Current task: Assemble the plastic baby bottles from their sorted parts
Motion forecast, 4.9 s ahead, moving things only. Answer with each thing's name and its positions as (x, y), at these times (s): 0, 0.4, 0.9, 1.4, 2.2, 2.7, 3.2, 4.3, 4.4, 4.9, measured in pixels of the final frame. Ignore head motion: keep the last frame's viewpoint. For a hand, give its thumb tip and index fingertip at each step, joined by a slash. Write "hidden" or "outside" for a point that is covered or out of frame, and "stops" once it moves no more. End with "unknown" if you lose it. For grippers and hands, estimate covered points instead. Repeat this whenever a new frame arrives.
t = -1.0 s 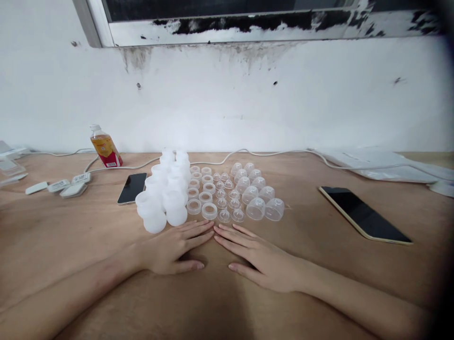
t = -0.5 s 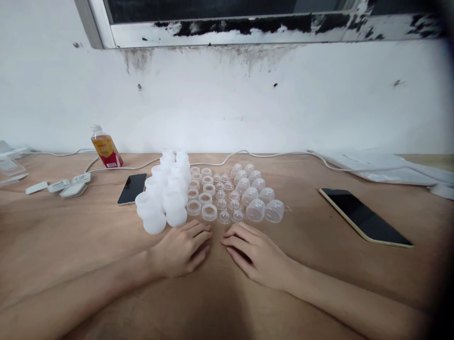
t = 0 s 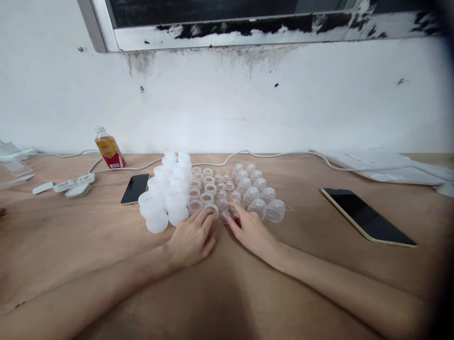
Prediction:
translucent plastic screw ring: (211, 212) (213, 228) (216, 212) (219, 212) (218, 213) (223, 214) (220, 221) (221, 222) (222, 223) (219, 226)
clear silicone bottle nipple: (226, 216) (225, 227) (232, 214) (236, 207) (222, 213) (224, 213) (221, 222) (222, 223) (222, 224) (219, 228)
left hand: (214, 234)/(219, 218) (217, 234)/(220, 215) (221, 218)/(214, 208) (221, 221)/(216, 202) (222, 222)/(218, 204) (221, 223)/(222, 205) (218, 223)/(215, 219) (220, 223)/(217, 219) (219, 223)/(216, 221) (218, 229)/(211, 223)
right hand: (226, 215)/(224, 204) (227, 230)/(226, 229) (234, 216)/(229, 211) (239, 211)/(232, 200) (232, 221)/(220, 218) (230, 217)/(225, 205) (228, 221)/(222, 218) (227, 222)/(224, 220) (227, 223)/(224, 222) (225, 230)/(221, 223)

